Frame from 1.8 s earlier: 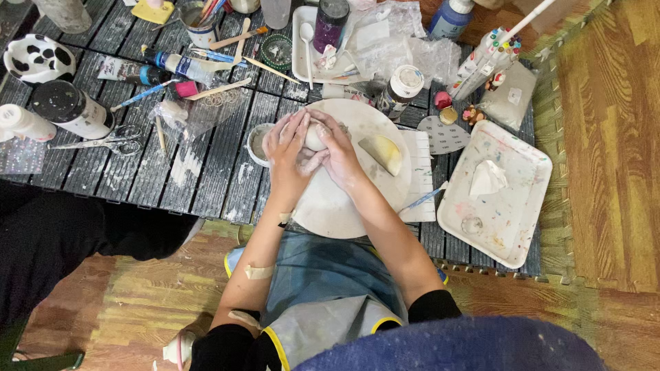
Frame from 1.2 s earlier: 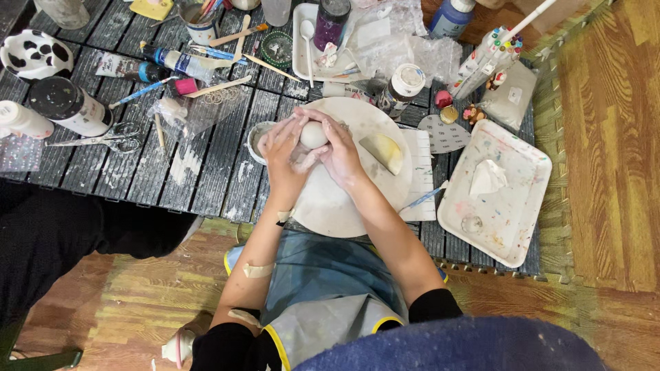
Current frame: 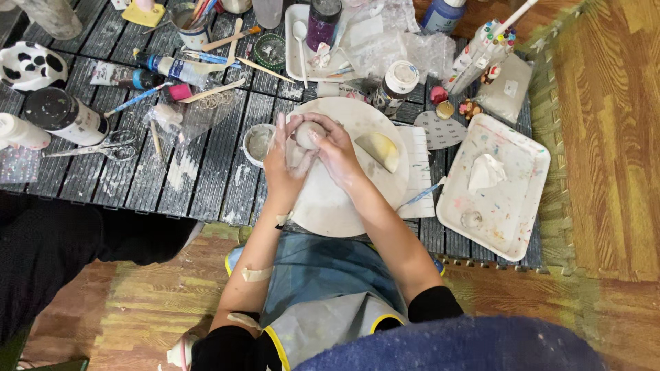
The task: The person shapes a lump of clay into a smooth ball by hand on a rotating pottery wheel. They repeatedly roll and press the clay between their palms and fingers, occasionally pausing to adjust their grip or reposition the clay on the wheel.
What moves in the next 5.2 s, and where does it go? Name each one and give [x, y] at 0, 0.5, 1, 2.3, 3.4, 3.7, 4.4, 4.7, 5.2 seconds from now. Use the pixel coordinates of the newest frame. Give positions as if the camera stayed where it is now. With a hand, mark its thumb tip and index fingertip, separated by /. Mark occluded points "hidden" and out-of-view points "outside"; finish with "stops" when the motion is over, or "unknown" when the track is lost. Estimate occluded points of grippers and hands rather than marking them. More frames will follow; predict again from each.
left hand: [318, 150]/[279, 111] [319, 153]/[280, 115] [318, 153]/[288, 116] [321, 155]/[301, 127] [325, 156]/[303, 124] [309, 145]/[286, 126] [319, 157]/[294, 133] [323, 160]/[294, 121] [324, 155]/[306, 125]
right hand: [314, 134]/[306, 117] [336, 115]/[307, 112] [328, 118]/[307, 111] [318, 128]/[302, 123] [331, 119]/[305, 114] [318, 127]/[298, 123] [323, 129]/[302, 127] [312, 140]/[303, 135] [326, 127]/[305, 124]

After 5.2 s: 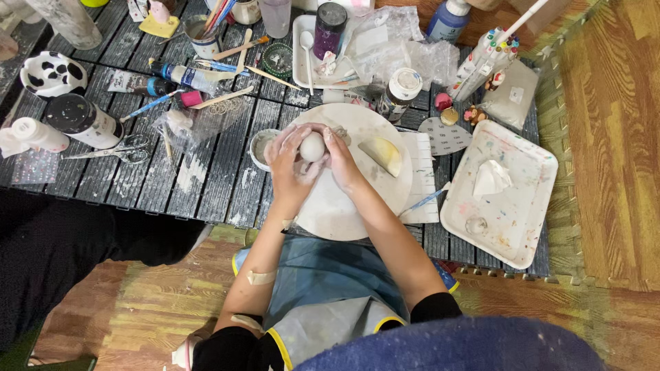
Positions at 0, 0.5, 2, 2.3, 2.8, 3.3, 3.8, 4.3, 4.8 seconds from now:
smooth gray clay ball: [311, 146] [317, 146] [317, 141] [320, 142] [315, 143] [322, 146] [325, 146] [298, 143] [297, 164]
rough gray clay lump: [342, 136] [342, 136] [342, 136] hidden hidden hidden hidden [325, 143] [322, 152]
left hand: [327, 158]/[309, 129] [327, 159]/[308, 131] [321, 157]/[300, 131] [323, 159]/[302, 133] [318, 159]/[304, 132] [322, 163]/[313, 134] [326, 163]/[314, 137] [304, 158]/[282, 129] [308, 172]/[294, 149]
right hand: [328, 131]/[308, 128] [326, 130]/[309, 130] [303, 150]/[305, 126] [317, 143]/[311, 128] [321, 141]/[309, 122] [340, 125]/[317, 126] [344, 122]/[319, 117] [314, 150]/[316, 125] [312, 162]/[320, 141]

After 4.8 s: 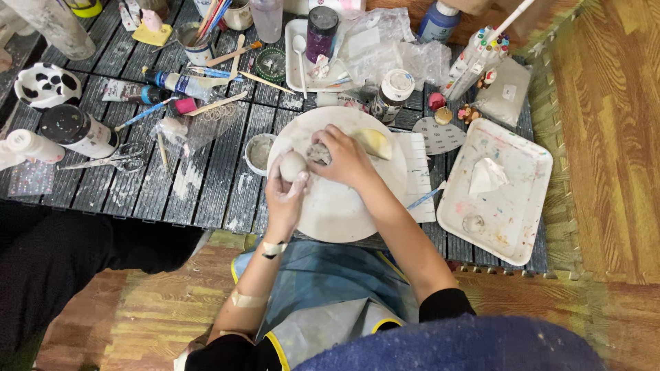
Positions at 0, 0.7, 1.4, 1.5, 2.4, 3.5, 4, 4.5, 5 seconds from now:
smooth gray clay ball: [293, 166] [316, 163] [330, 124] stops
rough gray clay lump: [319, 155] [348, 150] [392, 180] [394, 181] [265, 180] [253, 174] [264, 173] [277, 170] [344, 182]
round yellow sponge: [373, 142] [373, 142] [373, 142] [373, 142] [365, 193] [365, 121] [362, 122] [396, 172] [396, 172]
left hand: [306, 174]/[291, 152] [299, 182]/[288, 151] [324, 181]/[318, 164] [320, 179]/[313, 162] [255, 147]/[263, 165] [228, 147]/[246, 161] [249, 143]/[263, 156] [253, 151]/[273, 155] [330, 180]/[322, 128]
right hand: [310, 165]/[316, 144] [341, 157]/[337, 139] [405, 158]/[404, 165] [408, 161]/[406, 169] [360, 207]/[374, 176] [350, 136]/[331, 118] [340, 139]/[328, 128] [336, 152]/[333, 139] [338, 177]/[337, 162]

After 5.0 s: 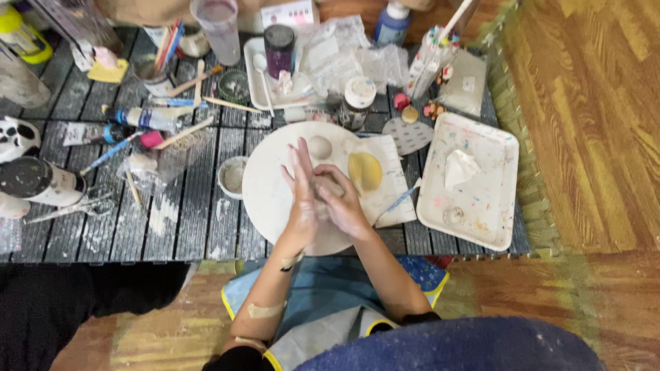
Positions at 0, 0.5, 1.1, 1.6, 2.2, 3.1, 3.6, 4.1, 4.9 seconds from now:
rough gray clay lump: [326, 193] [327, 192] [289, 205] [326, 177] [361, 178] [306, 204] [314, 214] stops
left hand: [311, 194]/[297, 145] [302, 196]/[297, 150] [276, 181]/[283, 190] [303, 201]/[301, 177] [283, 197]/[281, 190] [270, 204]/[273, 188] [265, 205]/[273, 189] [273, 201]/[278, 191] [324, 218]/[315, 205]
right hand: [320, 188]/[317, 174] [316, 197]/[316, 191] [287, 239]/[291, 183] [322, 190]/[335, 165] [342, 170]/[354, 174] [290, 213]/[297, 191] [302, 225]/[309, 212] [297, 224]/[322, 224] [341, 179]/[363, 148]

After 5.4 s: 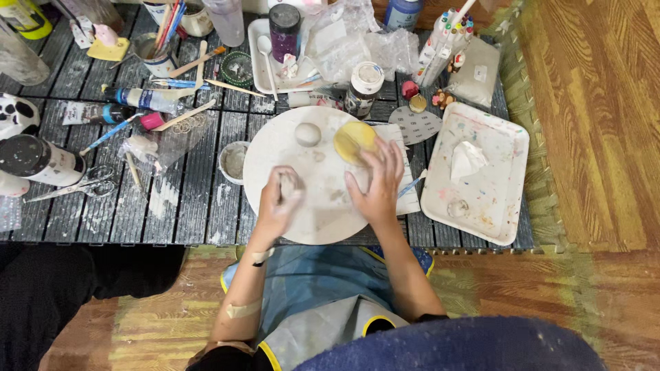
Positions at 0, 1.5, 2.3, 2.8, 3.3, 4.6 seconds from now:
rough gray clay lump: [288, 187] [357, 201] [305, 173] [310, 186] [312, 191] [354, 194]
left hand: [302, 190]/[297, 177] [275, 175]/[275, 157] [311, 190]/[289, 166] [314, 203]/[308, 173] [315, 197]/[309, 182] [312, 197]/[318, 195]
right hand: [345, 174]/[363, 151] [360, 184]/[362, 185] [338, 187]/[332, 166] [326, 197]/[331, 173] [320, 200]/[323, 180] [334, 191]/[346, 182]

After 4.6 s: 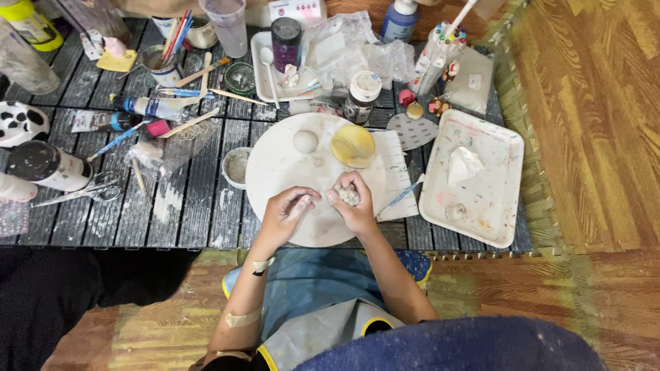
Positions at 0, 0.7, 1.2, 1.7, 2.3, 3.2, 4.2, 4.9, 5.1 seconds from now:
rough gray clay lump: [349, 195] [316, 191] [325, 208] [308, 209] [319, 207] [332, 227] [282, 102] [348, 121] [346, 122]
left hand: [308, 199]/[315, 197] [314, 206]/[299, 180] [271, 186]/[278, 174] [263, 184]/[265, 173] [269, 185]/[274, 174] [273, 174]/[279, 168] [302, 94]/[291, 90] [334, 122]/[331, 103] [342, 126]/[336, 101]
right hand: [329, 193]/[341, 184] [330, 187]/[333, 172] [316, 203]/[321, 194] [291, 217]/[301, 200] [302, 212]/[309, 199] [324, 224]/[327, 223] [307, 120]/[317, 98] [372, 99]/[357, 102] [369, 99]/[355, 105]

